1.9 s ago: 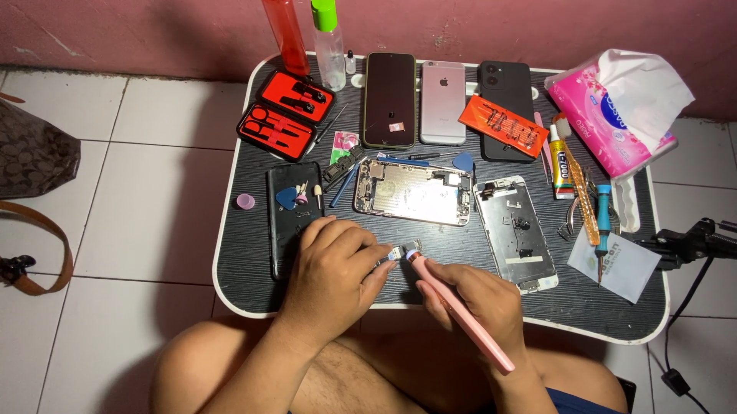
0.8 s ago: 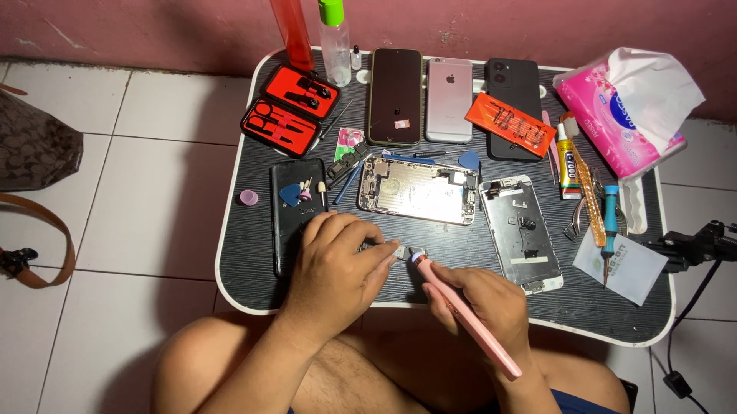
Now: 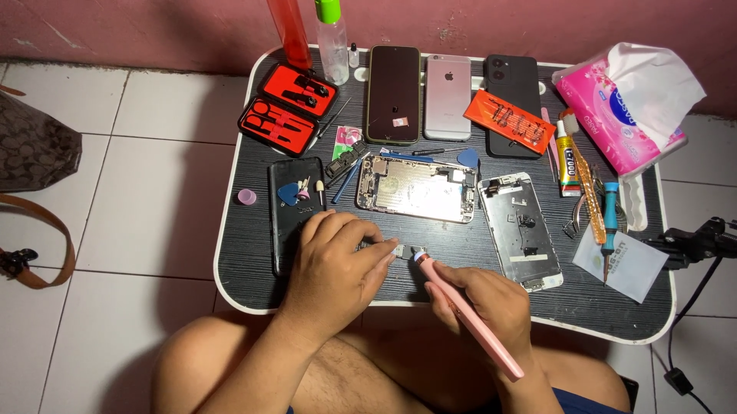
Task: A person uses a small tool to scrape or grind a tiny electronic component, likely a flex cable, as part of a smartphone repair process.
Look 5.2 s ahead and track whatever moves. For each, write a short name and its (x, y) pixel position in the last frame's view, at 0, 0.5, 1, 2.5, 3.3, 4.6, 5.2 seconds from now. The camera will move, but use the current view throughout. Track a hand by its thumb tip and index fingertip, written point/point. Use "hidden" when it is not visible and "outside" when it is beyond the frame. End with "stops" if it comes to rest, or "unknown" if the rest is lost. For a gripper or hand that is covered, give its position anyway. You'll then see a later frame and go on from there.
pink rotary grinder pen: (469, 316) (470, 315) (468, 318) (468, 325) (475, 326) (567, 268) (481, 311)
small phone circuit board: (397, 250) (397, 249) (397, 250) (398, 250) (398, 250) (382, 212) (386, 251)
left hand: (389, 254)/(397, 246) (388, 255)/(396, 247) (387, 256)/(397, 246) (387, 256)/(397, 246) (387, 257)/(397, 245) (371, 213)/(375, 208) (383, 261)/(377, 250)
right hand: (429, 285)/(442, 272) (432, 284)/(445, 270) (430, 287)/(441, 272) (429, 297)/(440, 282) (434, 295)/(446, 281) (557, 251)/(526, 217) (442, 285)/(444, 272)

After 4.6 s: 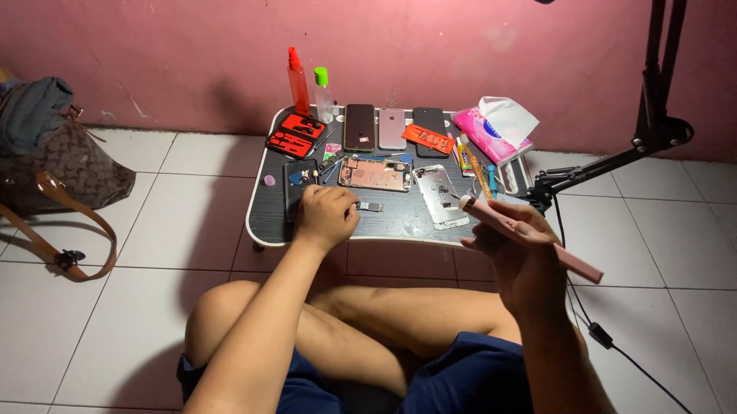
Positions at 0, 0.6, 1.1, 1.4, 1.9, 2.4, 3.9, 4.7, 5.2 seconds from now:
pink rotary grinder pen: (531, 239) (462, 281) (468, 313) (497, 304) (472, 295) stops
small phone circuit board: (364, 206) (374, 236) (387, 241) (397, 233) (408, 233) (409, 231) (413, 233) stops
left hand: (353, 207)/(357, 203) (372, 245)/(366, 235) (391, 271)/(390, 248) (404, 276)/(388, 242) (399, 298)/(405, 238) (394, 291)/(404, 240) (395, 294)/(409, 242) stops
right hand: (522, 225)/(495, 199) (427, 261)/(428, 251) (445, 295)/(462, 273) (466, 291)/(476, 258) (429, 272)/(446, 248) (430, 269)/(444, 256) stops

